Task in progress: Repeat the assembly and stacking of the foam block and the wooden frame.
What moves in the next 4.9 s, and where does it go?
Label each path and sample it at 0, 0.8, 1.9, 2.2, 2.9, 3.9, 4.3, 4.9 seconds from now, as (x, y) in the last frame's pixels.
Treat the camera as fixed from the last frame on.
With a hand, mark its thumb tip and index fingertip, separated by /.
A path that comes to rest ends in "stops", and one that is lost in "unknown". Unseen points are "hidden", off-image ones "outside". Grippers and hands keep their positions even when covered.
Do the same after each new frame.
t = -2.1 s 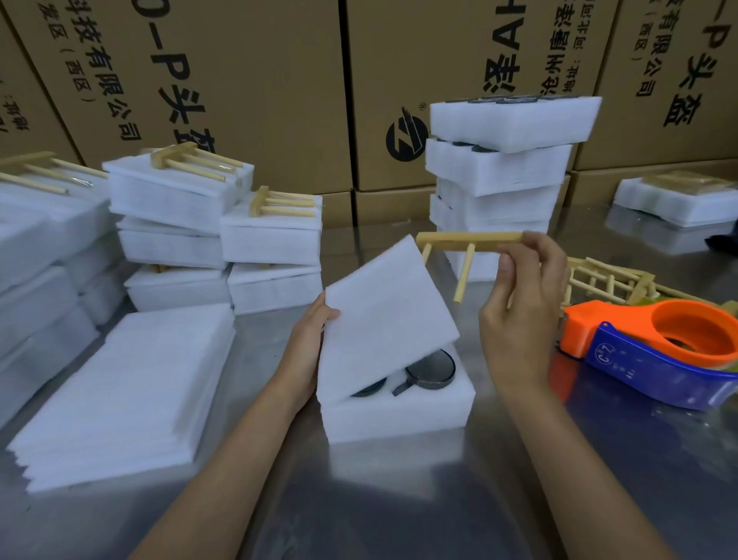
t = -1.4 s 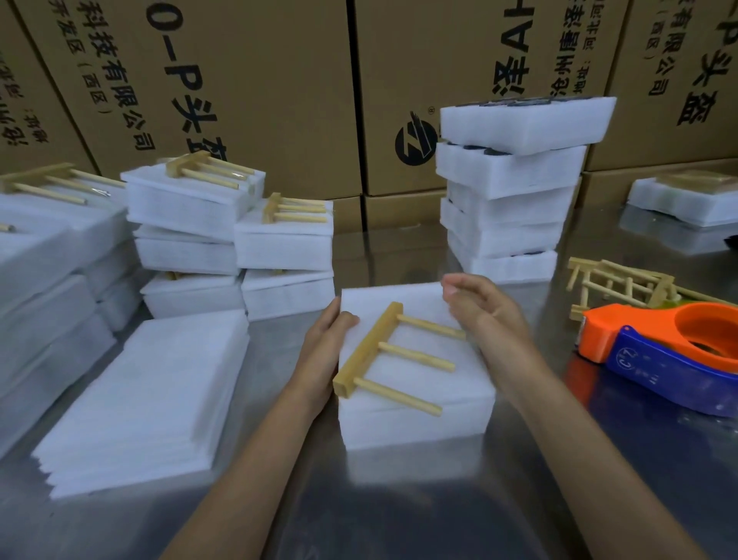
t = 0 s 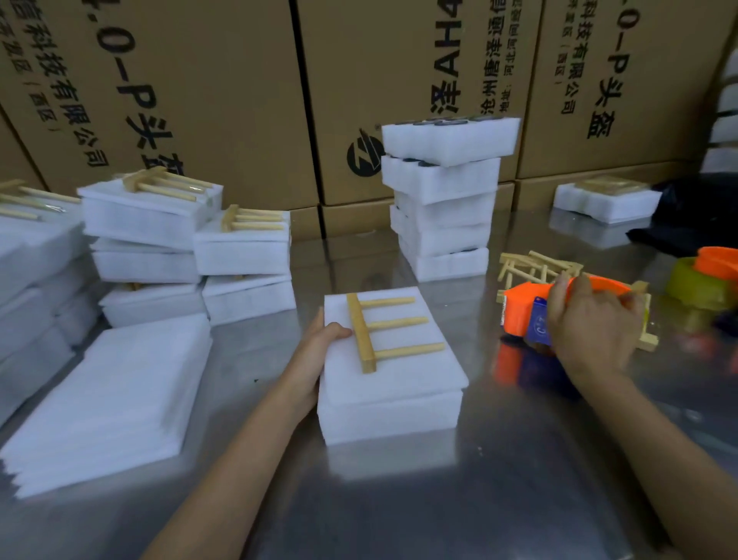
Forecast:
white foam sheet: (390, 344) (396, 355) (396, 355) (396, 355) (404, 368) (404, 373) stops
three-peg wooden frame: (383, 329) (383, 329) (383, 329) (383, 329) (400, 350) (389, 357) (388, 351) (388, 351)
orange and blue tape dispenser: (559, 312) (523, 287) (523, 300) (512, 322) (539, 315) (584, 328) (571, 334) (543, 333)
left hand: (350, 333)/(355, 309) (432, 282)/(452, 262) (265, 323)/(254, 316) (313, 367)/(324, 366) (433, 297)/(425, 298) (441, 307)/(427, 290) (447, 310)/(449, 321) (466, 314)/(465, 320)
right hand: (573, 276)/(586, 301) (580, 206)/(539, 253) (468, 243)/(499, 260) (463, 271)/(478, 276) (491, 261)/(509, 287) (512, 274)/(519, 296) (495, 285)/(518, 298) (505, 279)/(524, 286)

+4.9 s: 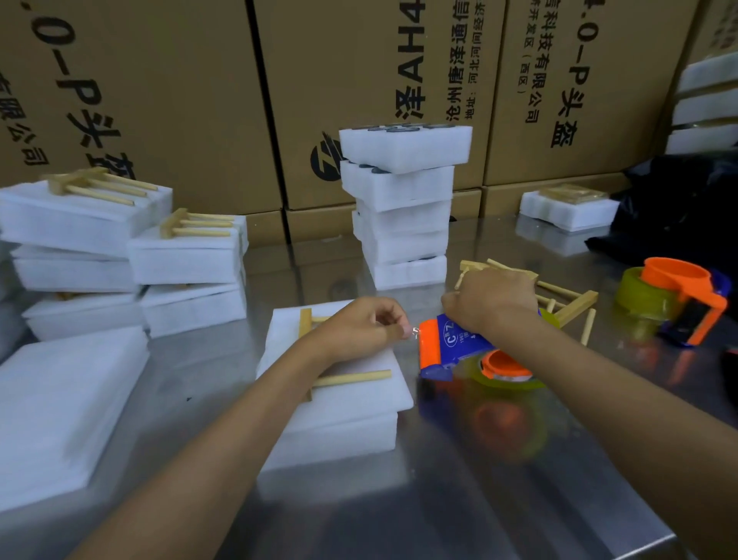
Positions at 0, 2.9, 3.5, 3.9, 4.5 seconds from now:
white foam block with cups: (332, 439) (270, 378) (168, 205) (172, 218) (175, 218)
white foam sheet: (346, 390) (255, 312) (168, 171) (173, 186) (182, 188)
three-peg wooden frame: (329, 367) (249, 299) (187, 161) (189, 178) (195, 178)
orange and blue tape dispenser: (479, 350) (498, 374) stops
left hand: (409, 328)/(407, 334) (207, 354)/(234, 341) (252, 326)/(279, 328) stops
right hand: (452, 290)/(472, 298) (287, 307)/(288, 298) (225, 165)/(210, 183) (217, 170)/(235, 212) (361, 156)/(382, 122)

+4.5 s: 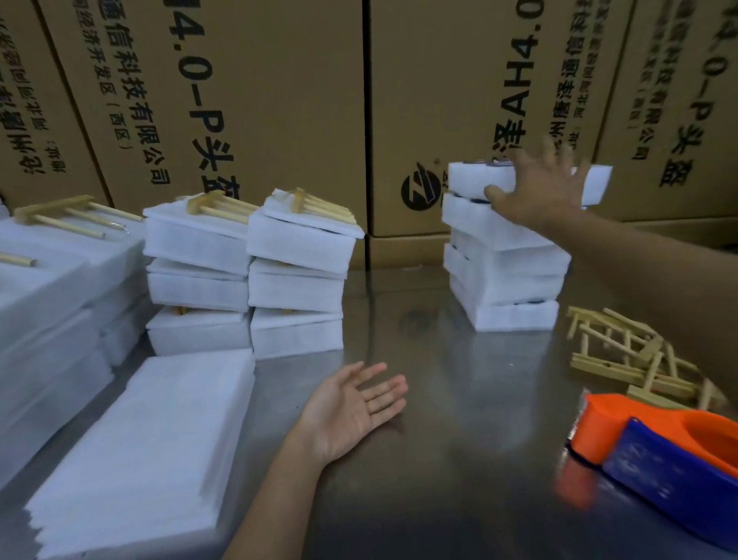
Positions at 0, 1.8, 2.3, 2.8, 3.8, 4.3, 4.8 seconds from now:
white foam block with cups: (528, 182) hidden hidden (481, 510) stops
white foam sheet: (150, 433) (150, 433) (136, 402) (411, 371) (440, 402) (442, 403) (446, 411)
three-peg wooden frame: hidden hidden hidden hidden (618, 352) (566, 323) (477, 345)
right hand: (490, 192)/(513, 158) (170, 519)/(190, 415) (211, 395)/(212, 402) (487, 422)/(463, 378) (605, 358)/(603, 358) (552, 294)/(551, 274) (468, 340)/(469, 327)

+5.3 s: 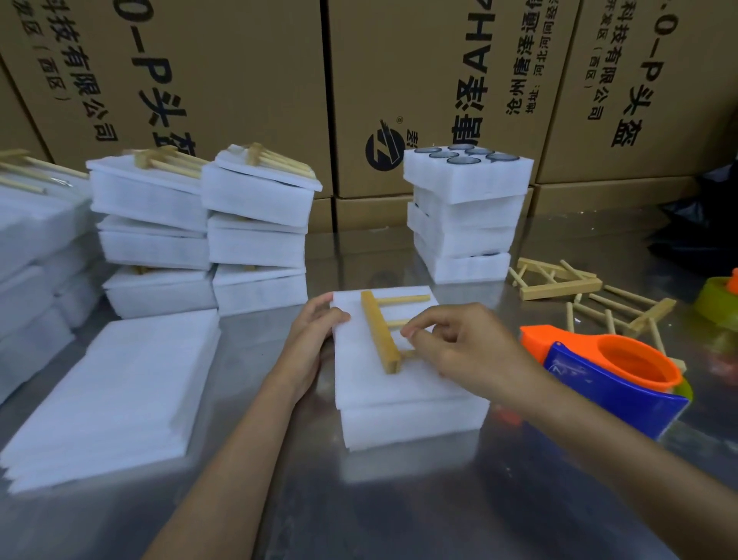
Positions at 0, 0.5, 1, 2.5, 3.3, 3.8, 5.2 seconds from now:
orange and blue tape dispenser: (608, 376) (608, 376) (608, 376) (566, 329) (564, 341) (600, 343) (595, 356)
white foam block with cups: (413, 420) (413, 420) (414, 452) (417, 459) stops
white foam sheet: (398, 352) (396, 352) (401, 372) (427, 396) stops
three-peg wooden frame: (390, 329) (390, 330) (397, 349) (414, 357) stops
left hand: (348, 317)/(343, 297) (343, 311)/(339, 294) (343, 301)/(347, 308) (475, 300)/(508, 315) (291, 265)/(310, 273) (258, 342)/(264, 342) (501, 327)/(477, 363)
right hand: (411, 326)/(403, 337) (417, 328)/(423, 311) (438, 350)/(434, 334) (600, 249)/(595, 292) (522, 265)/(553, 323) (537, 286)/(572, 312) (553, 303)/(565, 320)

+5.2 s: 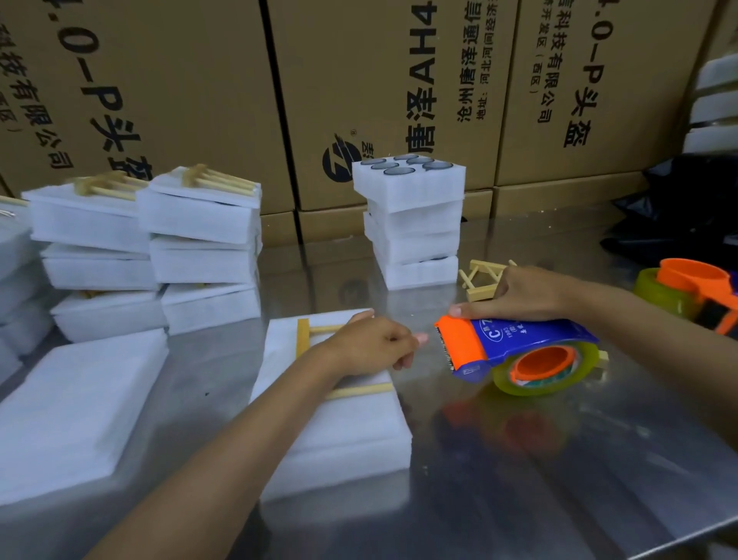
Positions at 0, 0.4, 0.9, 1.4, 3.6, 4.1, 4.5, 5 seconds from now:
orange and blue tape dispenser: (519, 352) (536, 361) (514, 363) (513, 364) (538, 378) stops
white foam block with cups: (340, 464) (340, 464) (340, 464) (340, 464) hidden hidden hidden (295, 361)
white foam sheet: (340, 404) (340, 404) (340, 404) (340, 404) hidden hidden hidden (301, 308)
three-peg wooden frame: (317, 352) (317, 352) (317, 352) (317, 352) hidden hidden hidden (306, 295)
left hand: (425, 330)/(405, 366) (427, 342)/(412, 364) (421, 344)/(432, 341) (417, 342)/(435, 329) unknown
right hand: (458, 305)/(486, 319) (460, 324)/(510, 323) (445, 323)/(501, 317) (466, 325)/(528, 358) unknown

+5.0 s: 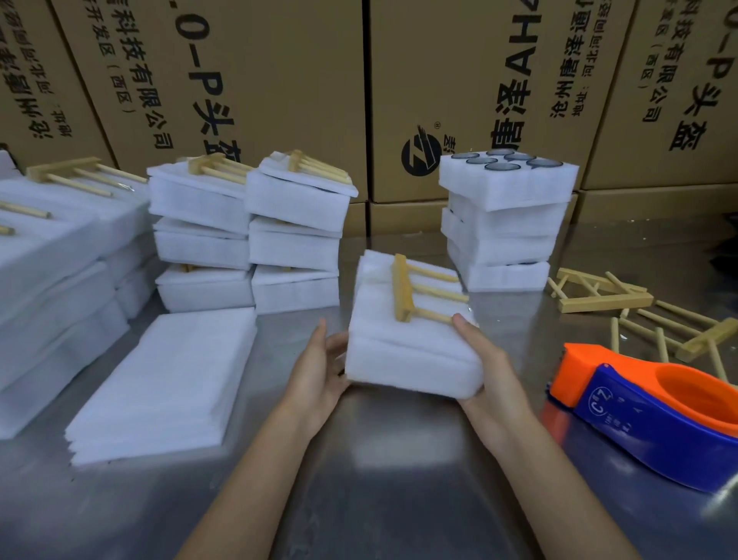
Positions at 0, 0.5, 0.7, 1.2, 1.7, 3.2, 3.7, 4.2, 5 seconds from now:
white foam block with cups: (413, 358) (378, 288) stops
white foam sheet: (412, 303) (378, 255) stops
three-peg wooden frame: (419, 290) (383, 247) (375, 248) stops
white foam block with cups: (507, 179) (507, 179) (507, 179) (490, 182) (498, 178) hidden (390, 397) stops
white foam sheet: (171, 372) (171, 372) (171, 372) (171, 372) (171, 372) (171, 372) (160, 379) (360, 290) (428, 364)
left hand: (322, 323)/(361, 333) (372, 319)/(358, 303) (379, 323)/(368, 309) (377, 328)/(373, 313) (380, 328)/(376, 317) unknown
right hand: (449, 319)/(434, 315) (403, 252)/(404, 269) (400, 250)/(406, 275) (513, 164)/(529, 162) (508, 195)/(507, 168) (247, 390)/(238, 353) (185, 408)/(191, 378) (413, 349)/(405, 306) (499, 432)/(479, 391)

